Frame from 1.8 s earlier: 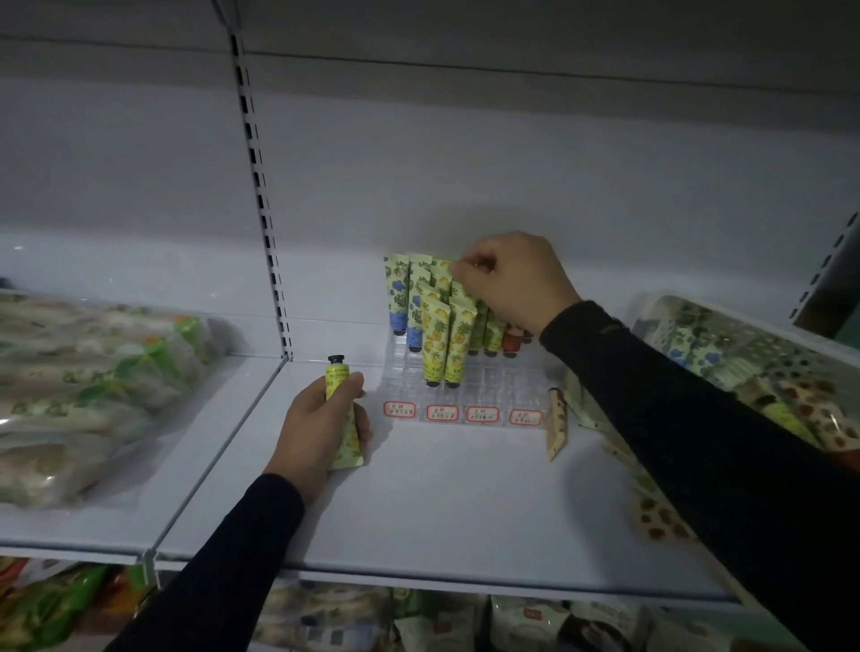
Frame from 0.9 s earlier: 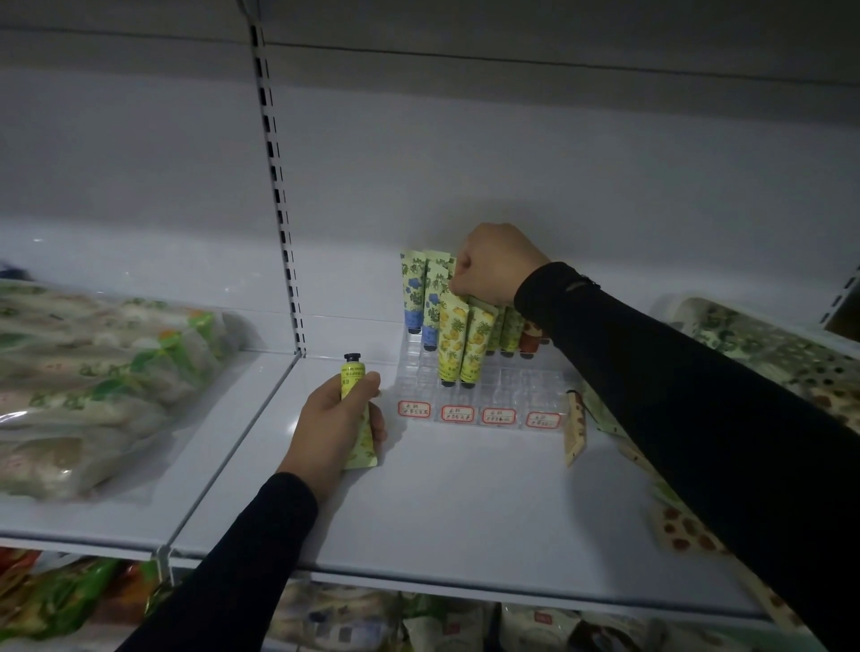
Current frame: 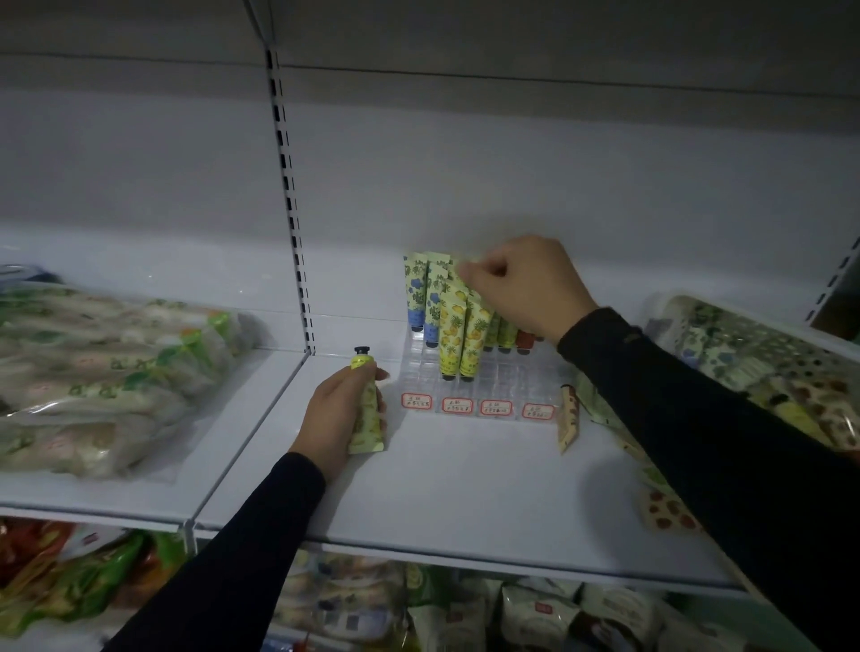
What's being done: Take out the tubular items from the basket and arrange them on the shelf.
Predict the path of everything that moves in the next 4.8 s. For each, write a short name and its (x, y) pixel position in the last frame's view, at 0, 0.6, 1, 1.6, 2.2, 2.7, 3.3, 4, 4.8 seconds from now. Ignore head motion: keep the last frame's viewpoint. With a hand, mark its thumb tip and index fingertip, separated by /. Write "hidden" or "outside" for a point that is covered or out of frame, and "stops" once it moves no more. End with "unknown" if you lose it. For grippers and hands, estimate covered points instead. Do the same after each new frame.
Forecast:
yellow floral hand cream tube: (367, 403) (457, 372) (506, 365) (478, 349) (473, 357) stops
left hand: (375, 364)/(390, 381) (447, 395)/(441, 381) (418, 405)/(410, 411) (395, 431)/(370, 414) stops
right hand: (459, 258)/(499, 296) (492, 371)/(479, 376) (524, 341)/(519, 350) (494, 319)/(491, 316) (484, 325)/(481, 327) (477, 320)/(481, 342) (472, 330)/(476, 346) (476, 316)/(480, 337) (483, 313)/(508, 349)

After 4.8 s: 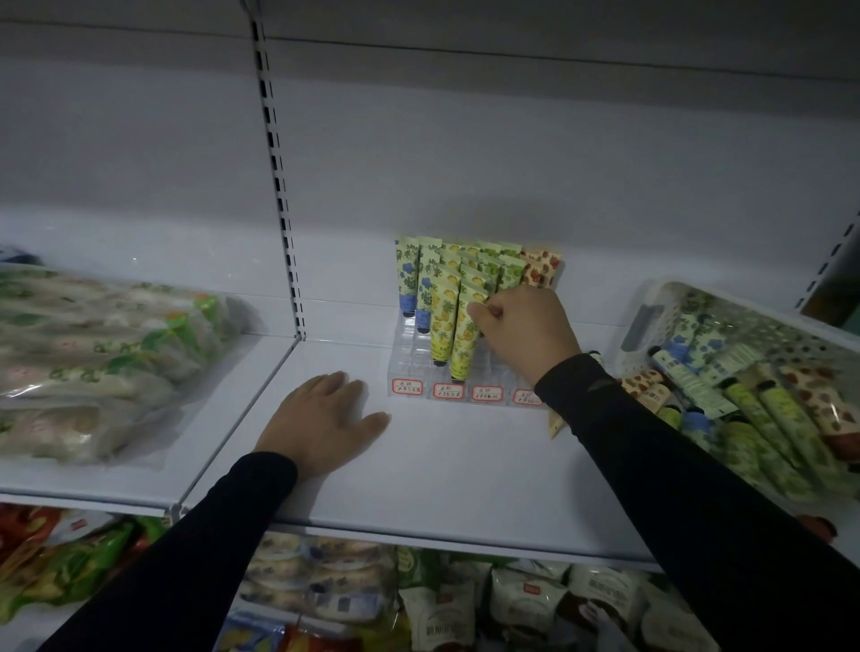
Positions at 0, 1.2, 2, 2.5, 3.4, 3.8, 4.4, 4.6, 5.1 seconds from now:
beige and red hand cream tube: (661, 492) (661, 492) (661, 492) (661, 492) (661, 492) (661, 492) (686, 492) (655, 476) (602, 433)
beige and red hand cream tube: (812, 526) (812, 526) (812, 526) (812, 526) (812, 526) (812, 526) (812, 526) (832, 562) (779, 521)
left hand: (390, 411)/(361, 396) (388, 407)/(360, 393) (393, 412)/(361, 398) (394, 411)/(363, 394) (390, 401)/(361, 369) (569, 430)/(554, 381) (691, 505)/(673, 472) (667, 486)/(650, 459) (620, 456)/(609, 438)
right hand: (474, 297)/(500, 334) (480, 298)/(511, 341) (467, 301)/(493, 327) (469, 305)/(500, 329) (542, 327)/(545, 326) (646, 401)/(649, 392) (719, 525)/(697, 432) (730, 575)/(683, 447) (697, 498)/(668, 460)

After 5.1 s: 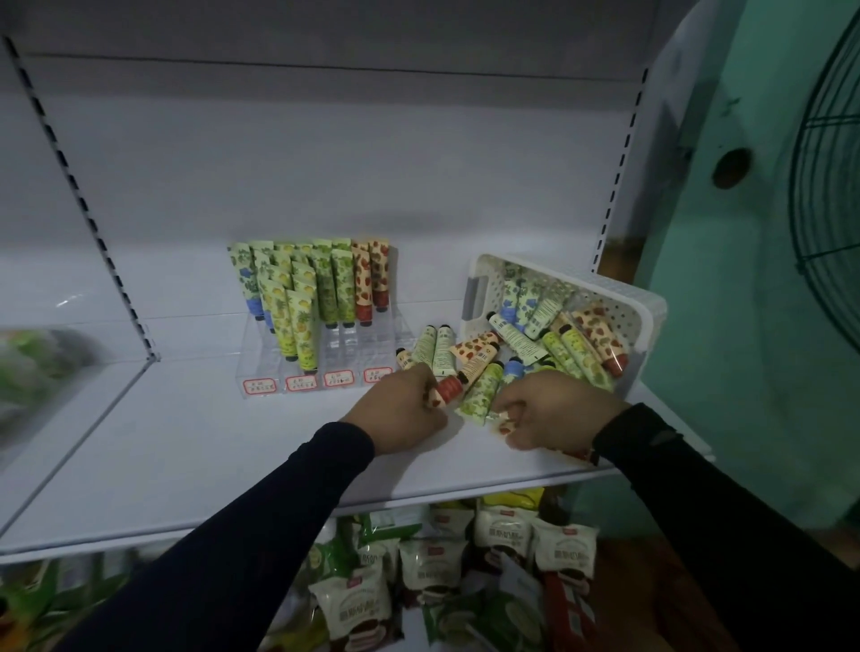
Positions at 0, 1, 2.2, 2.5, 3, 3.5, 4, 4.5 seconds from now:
beige and red hand cream tube: (439, 394) (337, 379) (192, 374) (192, 374) (192, 373) (192, 372) (194, 373) (250, 368)
beige and red hand cream tube: (511, 428) (351, 381) (205, 366) (204, 365) (205, 364) (204, 365) (207, 366) (254, 371)
green leaf-patterned hand cream tube: (481, 393) (470, 406) (323, 290) (319, 299) stops
left hand: (443, 409)/(436, 396) (364, 392)/(361, 381) (225, 365)/(220, 364) (224, 365)/(221, 363) (225, 364)/(222, 363) (224, 365)/(223, 361) (232, 367)/(224, 364) (274, 358)/(284, 360)
right hand: (504, 430)/(488, 405) (487, 410)/(453, 401) (334, 260)/(339, 270) (326, 266)/(340, 289) (329, 263)/(336, 276) (327, 265)/(337, 279) (340, 259)/(355, 293) (317, 323)/(315, 317)

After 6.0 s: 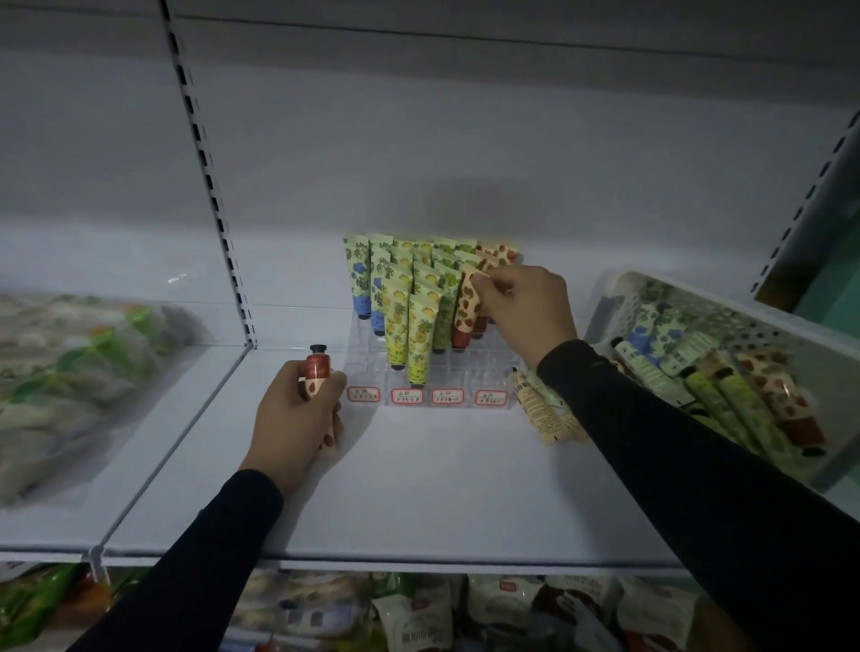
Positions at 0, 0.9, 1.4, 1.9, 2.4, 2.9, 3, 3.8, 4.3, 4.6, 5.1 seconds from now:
beige and red hand cream tube: (318, 389) (320, 388) (320, 389) (319, 389) (320, 389) (324, 397) (341, 393) (475, 371) (515, 296) (494, 303) (485, 311)
beige and red hand cream tube: (468, 308) (505, 288) (501, 291) (500, 295) (501, 294) (509, 290) stops
left hand: (338, 371)/(332, 378) (340, 371)/(333, 378) (338, 372)/(335, 379) (339, 372)/(335, 379) (339, 372)/(334, 377) (343, 359)/(338, 360) (365, 352)/(355, 355) (429, 393)/(422, 430) (374, 430)/(334, 432) stops
right hand: (478, 271)/(478, 295) (522, 255)/(515, 265) (516, 251)/(515, 270) (512, 250)/(516, 280) (510, 252)/(516, 283) (490, 317)/(482, 333) (463, 353)/(456, 365) (507, 348)/(486, 358) (545, 260)/(534, 282) (513, 270)/(508, 290) (498, 270)/(505, 304)

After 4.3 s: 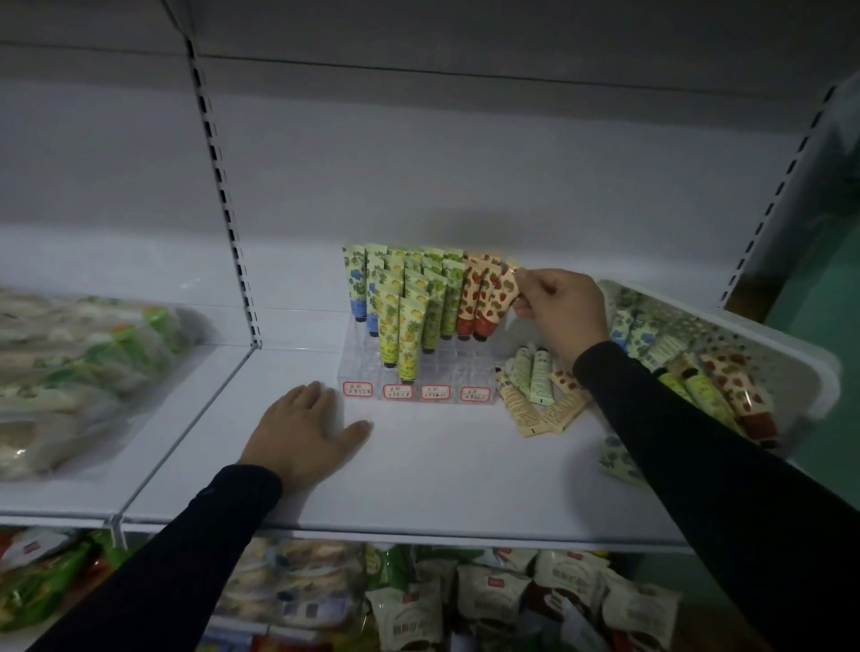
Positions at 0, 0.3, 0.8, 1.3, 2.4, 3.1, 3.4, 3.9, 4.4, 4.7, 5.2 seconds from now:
beige and red hand cream tube: (496, 300) (478, 307) (470, 314) stops
pale green and blue hand cream tube: (641, 434) (641, 434) (641, 434) (641, 434) (641, 434) (641, 434) (641, 434) (641, 434) (641, 434) (641, 434) (600, 450)
left hand: (366, 421)/(331, 423) (365, 422)/(332, 425) (365, 422)/(329, 425) (365, 422)/(329, 427) (366, 421)/(334, 425) (355, 408)/(330, 393) (445, 418)/(428, 386) (622, 473)/(597, 441) (611, 465)/(576, 444) (622, 467)/(583, 406) (660, 493)/(585, 426)
right hand: (521, 268)/(512, 287) (494, 277)/(490, 294) (480, 276)/(488, 307) (484, 276)/(494, 306) (474, 275)/(492, 310) (547, 339)/(546, 348) (593, 395)/(594, 387) (640, 435)/(649, 397) (625, 415)/(621, 388) (607, 420)/(627, 396) (613, 436)/(628, 393)

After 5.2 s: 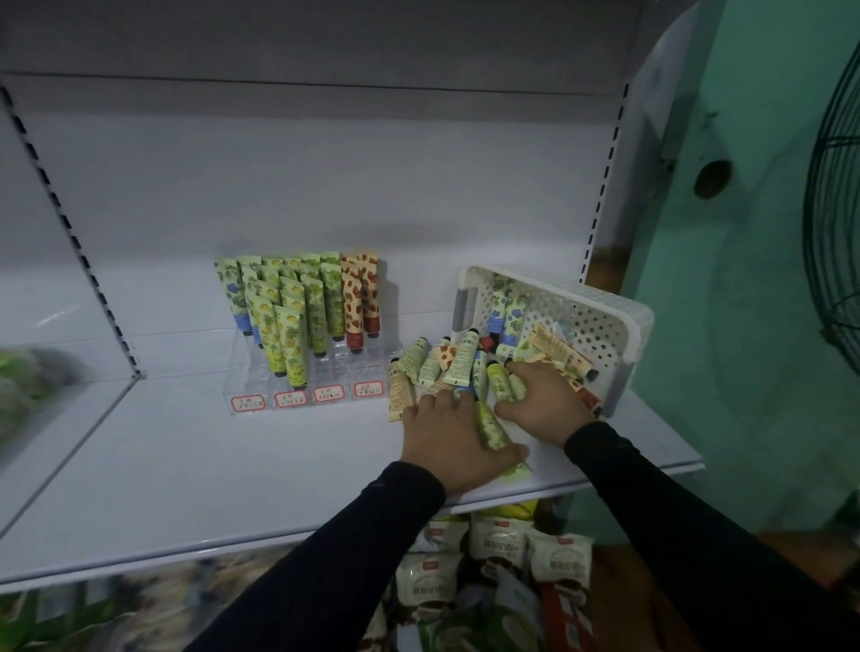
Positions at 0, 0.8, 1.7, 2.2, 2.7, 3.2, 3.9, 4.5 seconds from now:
yellow floral hand cream tube: (494, 434) (434, 402) (289, 409) (193, 397) (181, 399) stops
pale green and blue hand cream tube: (442, 424) (379, 456) (234, 433) (146, 403) (102, 406) (81, 407) (83, 404) (91, 403)
yellow floral hand cream tube: (501, 383) (494, 386) (396, 384) (349, 338) (253, 342) (259, 346) stops
left hand: (526, 447)/(469, 401) (431, 425)/(412, 424) (316, 420)/(313, 405) (223, 391)/(219, 387) (207, 395)/(206, 391) stops
right hand: (493, 406)/(507, 365) (482, 361)/(487, 337) (397, 349)/(393, 360) (352, 297)/(347, 313) (268, 303)/(269, 312) (262, 302)/(271, 323) (263, 306)/(290, 319) (265, 305)/(285, 327)

